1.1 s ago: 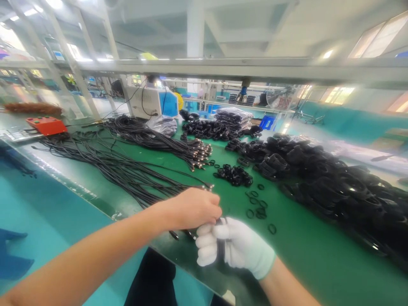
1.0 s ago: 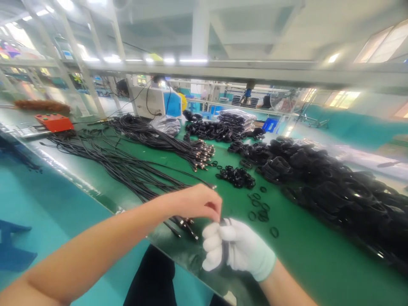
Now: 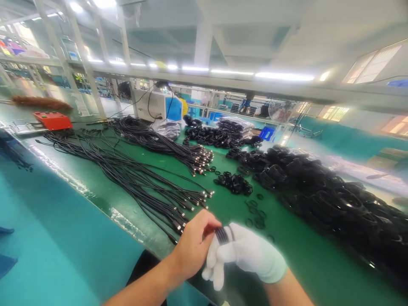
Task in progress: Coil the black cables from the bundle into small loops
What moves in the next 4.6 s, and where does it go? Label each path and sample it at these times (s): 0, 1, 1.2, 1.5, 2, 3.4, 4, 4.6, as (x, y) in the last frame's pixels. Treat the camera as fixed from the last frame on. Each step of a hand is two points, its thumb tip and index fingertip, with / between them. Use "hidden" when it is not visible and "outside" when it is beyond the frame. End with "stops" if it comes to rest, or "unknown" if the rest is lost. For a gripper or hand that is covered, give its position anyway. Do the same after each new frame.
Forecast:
black cable with metal plugs: (222, 238) (231, 253) (227, 244) (231, 243) (231, 231) (231, 235) (284, 211) (262, 212)
left hand: (216, 234)/(219, 230) (224, 235)/(236, 237) (220, 226)/(235, 230) (220, 225)/(236, 229) (221, 215)/(225, 218) (220, 220)/(226, 220) (238, 211)/(239, 212) (246, 208)/(243, 213)
right hand: (222, 254)/(216, 269) (236, 237)/(216, 263) (246, 232)/(234, 211) (221, 261)/(210, 222) (226, 228)/(213, 221) (224, 235)/(217, 231) (276, 205)/(268, 200) (250, 206)/(252, 204)

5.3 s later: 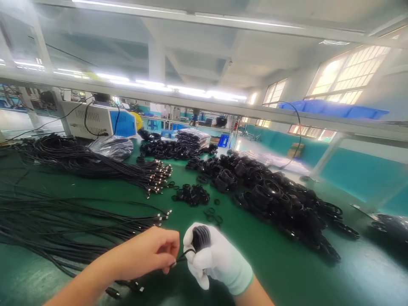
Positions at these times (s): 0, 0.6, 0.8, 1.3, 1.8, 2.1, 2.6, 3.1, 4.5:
black cable with metal plugs: (201, 239) (187, 247) (186, 251) (200, 242) (188, 248) (186, 249) (182, 242) (177, 239) (220, 184)
left hand: (173, 262)/(172, 266) (182, 274)/(193, 236) (184, 280)/(184, 251) (181, 247)/(182, 250) (182, 238)/(195, 230) (181, 234)/(192, 229) (179, 233)/(185, 224) (178, 243)/(176, 246) (170, 217)/(171, 218)
right hand: (194, 268)/(190, 246) (177, 269)/(182, 226) (179, 267)/(188, 217) (194, 275)/(186, 240) (188, 263)/(173, 248) (190, 235)/(173, 247) (189, 223)/(169, 238) (174, 252)/(173, 234) (218, 188)/(223, 180)

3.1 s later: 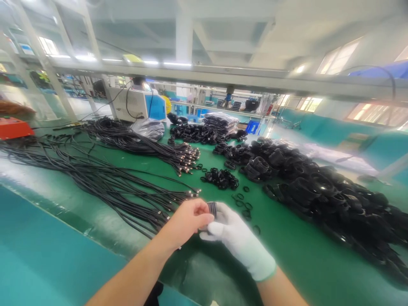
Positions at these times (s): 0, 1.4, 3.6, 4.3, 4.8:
black cable with metal plugs: (211, 213) (254, 169) hidden hidden hidden
black cable with metal plugs: hidden hidden (185, 171) (217, 218) (250, 215)
left hand: (212, 217)/(210, 219) (202, 194)/(202, 195) (169, 167)/(175, 168) (217, 203)/(217, 213) (208, 207)/(206, 213)
right hand: (210, 224)/(207, 209) (252, 173)/(256, 166) (231, 189)/(200, 208) (208, 234)/(191, 245) (294, 186)/(282, 186)

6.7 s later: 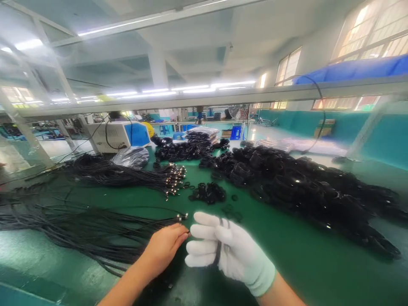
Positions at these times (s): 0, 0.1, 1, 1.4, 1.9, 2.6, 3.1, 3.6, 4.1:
black cable with metal plugs: (219, 247) (218, 239) (216, 241) (197, 274) (204, 258) (192, 268) (193, 280) (193, 282) (190, 270)
right hand: (220, 232)/(215, 231) (220, 221)/(221, 225) (212, 221)/(200, 214) (193, 278)/(178, 274) (200, 236)/(188, 227) (183, 257)/(174, 253) (185, 265)/(181, 272) unknown

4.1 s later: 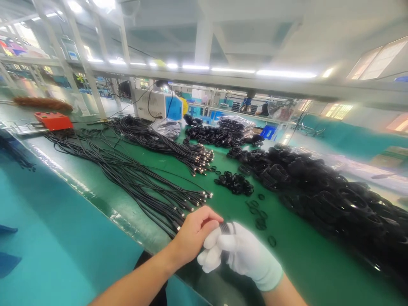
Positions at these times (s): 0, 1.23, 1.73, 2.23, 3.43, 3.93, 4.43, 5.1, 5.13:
black cable with metal plugs: (225, 240) hidden (237, 253) (231, 240) (226, 234) (230, 230) (227, 242) (239, 233) (239, 232)
left hand: (215, 222)/(221, 223) (226, 245)/(232, 240) (229, 243)/(241, 244) (221, 227)/(235, 229) (222, 225)/(220, 221) (225, 251)/(219, 250) (217, 226)/(221, 228) (238, 202)/(238, 204) (242, 203)/(242, 205)

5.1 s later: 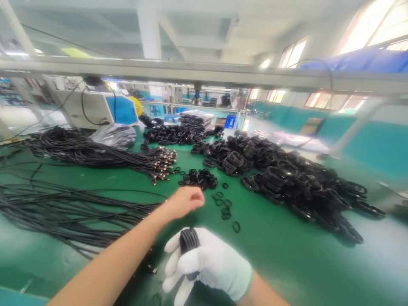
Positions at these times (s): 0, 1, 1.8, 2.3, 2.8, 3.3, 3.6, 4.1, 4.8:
black cable with metal plugs: (189, 248) (204, 229) (188, 239) (202, 239) (191, 240) (184, 234) (181, 238) (179, 232) (179, 238)
left hand: (201, 205)/(202, 206) (178, 228)/(178, 239) (187, 273)/(194, 234) (180, 247)/(181, 261) (183, 231)/(197, 221) (175, 220)/(186, 214) (179, 228)/(187, 217) (182, 237)/(179, 242) (171, 228)/(183, 224)
right hand: (179, 268)/(169, 249) (197, 239)/(190, 228) (179, 256)/(190, 210) (192, 275)/(183, 232) (187, 257)/(175, 242) (195, 219)/(176, 232) (190, 218)/(169, 234) (175, 247)/(171, 229) (175, 255)/(171, 227)

